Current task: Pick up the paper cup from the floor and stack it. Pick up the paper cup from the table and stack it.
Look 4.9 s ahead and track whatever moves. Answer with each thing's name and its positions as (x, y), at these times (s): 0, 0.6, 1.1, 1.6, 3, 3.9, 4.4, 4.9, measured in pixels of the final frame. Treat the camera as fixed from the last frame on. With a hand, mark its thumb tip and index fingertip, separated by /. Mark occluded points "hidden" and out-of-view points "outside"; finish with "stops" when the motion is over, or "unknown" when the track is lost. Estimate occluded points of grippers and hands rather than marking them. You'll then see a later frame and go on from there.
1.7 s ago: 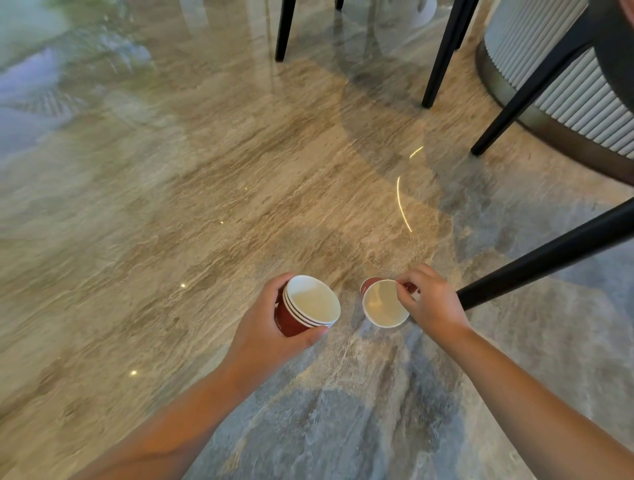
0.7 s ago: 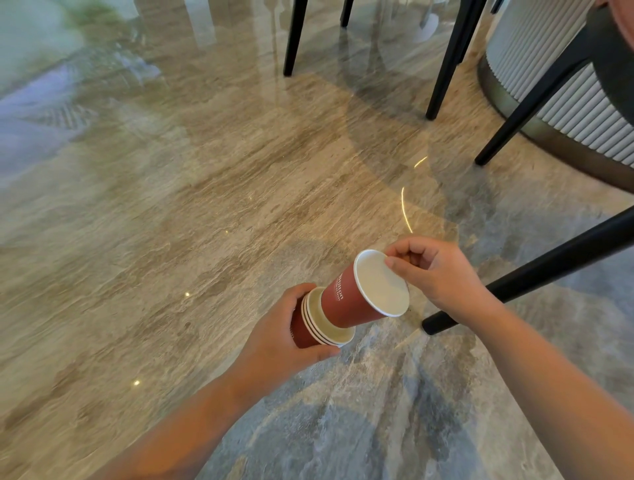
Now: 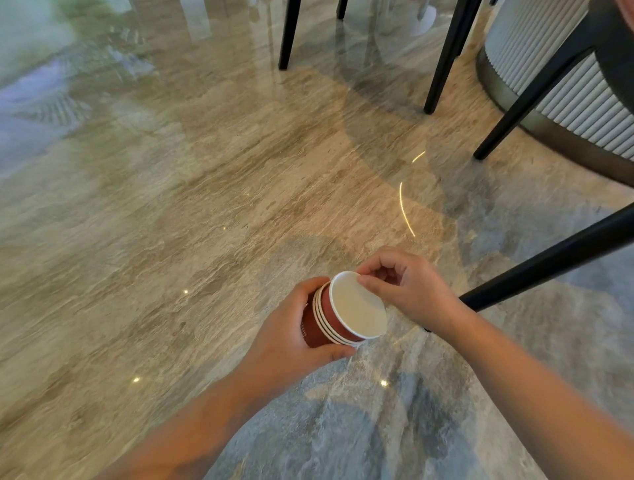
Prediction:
stack of red paper cups: (323, 319) (320, 311) (318, 306) (313, 279) hidden hidden hidden hidden
red paper cup: (351, 307) (336, 303) (334, 299) (326, 271) hidden hidden hidden hidden
left hand: (363, 355)/(336, 280) (358, 341)/(332, 273) (350, 336)/(328, 271) (343, 305)/(317, 247) unknown
right hand: (356, 278)/(354, 277) (341, 309)/(334, 274) (345, 323)/(334, 273) (342, 288)/(335, 252) unknown

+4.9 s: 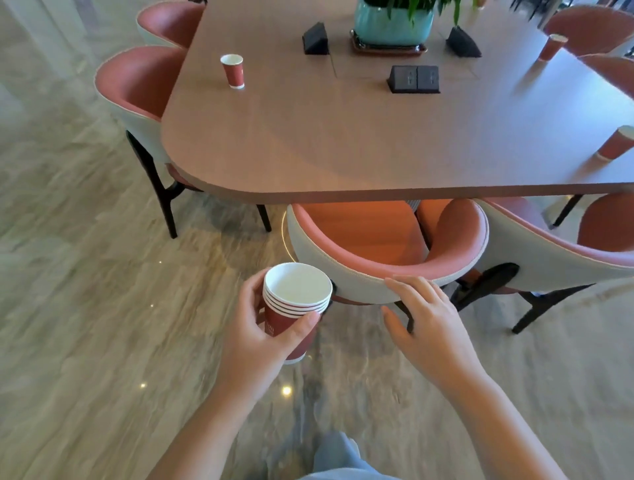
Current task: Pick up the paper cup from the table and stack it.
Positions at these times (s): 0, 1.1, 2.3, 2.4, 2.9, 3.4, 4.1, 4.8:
stack of red paper cups: (294, 313) (86, 120) (166, 23) (171, 17) (187, 25) (183, 23) (191, 45) (211, 52)
red paper cup: (298, 285) (85, 104) (171, 17) (176, 12) (192, 21) (187, 20) (195, 43) (216, 51)
red paper cup: (234, 71) (234, 71) (234, 71) (234, 71) (234, 71) (237, 70) (231, 59) (243, 51)
left hand: (316, 321)/(282, 272) (99, 118)/(76, 105) (174, 24)/(168, 13) (178, 20)/(173, 8) (194, 31)/(188, 15) (186, 25)/(188, 18) (192, 51)/(196, 37) (210, 60)/(220, 44)
right hand: (387, 310)/(387, 283) (172, 122)/(174, 109) (224, 55)/(230, 52) (226, 56)/(231, 51) (230, 59)/(237, 57) (229, 65)/(233, 65) (224, 53)/(225, 50) (236, 48)/(235, 39)

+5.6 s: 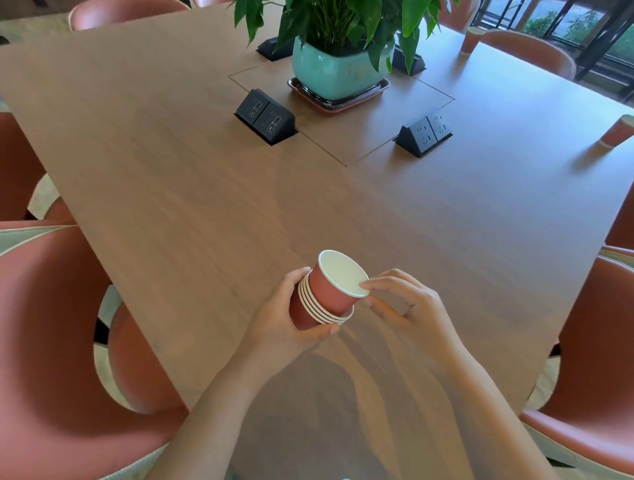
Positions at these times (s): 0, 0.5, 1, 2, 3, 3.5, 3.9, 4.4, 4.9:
stack of red paper cups: (314, 306) (312, 298) (312, 302) (310, 286) outside outside outside outside outside
red paper cup: (337, 283) (330, 288) (332, 292) (326, 281) outside outside outside outside outside
left hand: (340, 330)/(320, 269) (338, 325)/(318, 267) (339, 332)/(317, 268) (325, 320)/(320, 258) outside outside outside outside outside
right hand: (364, 302)/(357, 287) (352, 312)/(346, 291) (331, 311)/(335, 271) (355, 290)/(357, 275) outside outside outside outside outside

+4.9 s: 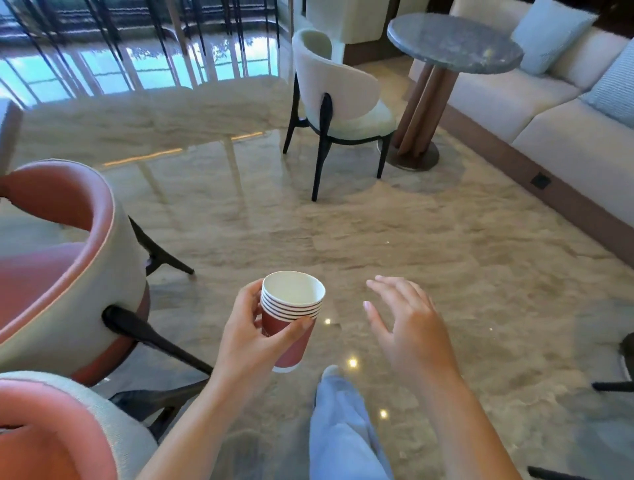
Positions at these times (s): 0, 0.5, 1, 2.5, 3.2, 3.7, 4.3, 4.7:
stack of red paper cups: (289, 320) (295, 173) (198, 107) outside outside outside outside outside
red paper cup: (293, 289) (291, 152) (191, 92) outside outside outside outside outside
left hand: (309, 326)/(281, 284) (314, 168)/(277, 155) (211, 99)/(181, 99) outside outside outside outside outside
right hand: (368, 306)/(369, 286) (338, 177)/(336, 163) (249, 115)/(245, 105) (27, 44)/(14, 39) outside outside outside outside

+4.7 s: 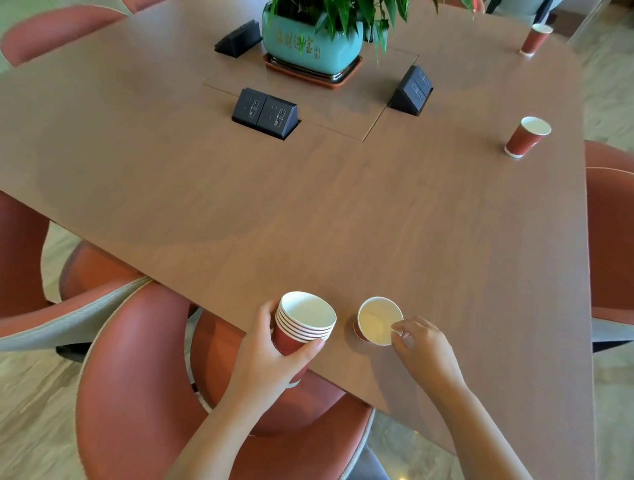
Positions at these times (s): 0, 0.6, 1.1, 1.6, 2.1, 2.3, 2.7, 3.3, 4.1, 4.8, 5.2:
stack of red paper cups: (301, 333) (305, 322) (276, 320) (284, 344) (283, 346) (281, 348) (267, 348) (282, 365) outside hidden outside
red paper cup: (378, 322) (381, 280) (327, 303) (323, 310) (322, 320) (318, 324) (302, 326) (309, 342) outside outside outside
left hand: (323, 346)/(294, 302) (327, 348)/(297, 294) (314, 348)/(279, 282) (330, 375)/(296, 293) (332, 388)/(299, 297) (330, 393)/(298, 297) (310, 393)/(281, 295) (310, 419)/(292, 326) outside unknown
right hand: (396, 332)/(391, 332) (409, 304)/(400, 300) (366, 320)/(356, 322) (357, 329)/(342, 314) (322, 372)/(333, 279) (313, 385)/(324, 286) (290, 388)/(307, 292) (301, 399)/(341, 336) outside unknown

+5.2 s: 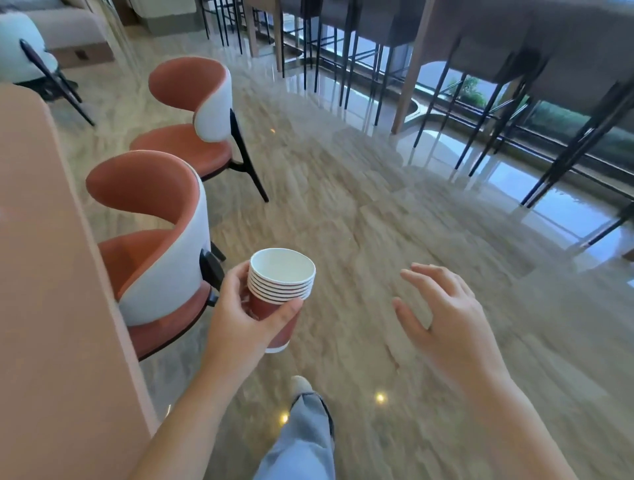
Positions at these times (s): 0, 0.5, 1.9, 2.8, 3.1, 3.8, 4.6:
stack of red paper cups: (277, 298) (276, 156) (194, 65) (54, 95) (18, 102) (3, 129) (13, 144)
red paper cup: (282, 267) (276, 137) (185, 54) (35, 89) outside outside outside
left hand: (302, 305)/(264, 260) (290, 153)/(263, 140) (203, 56)/(176, 61) (64, 88)/(29, 96) (25, 94)/outside outside (8, 135)/outside
right hand: (397, 306)/(405, 280) (345, 167)/(348, 153) (223, 64)/(217, 58) (64, 89)/(49, 89) (23, 106)/(6, 107) outside outside

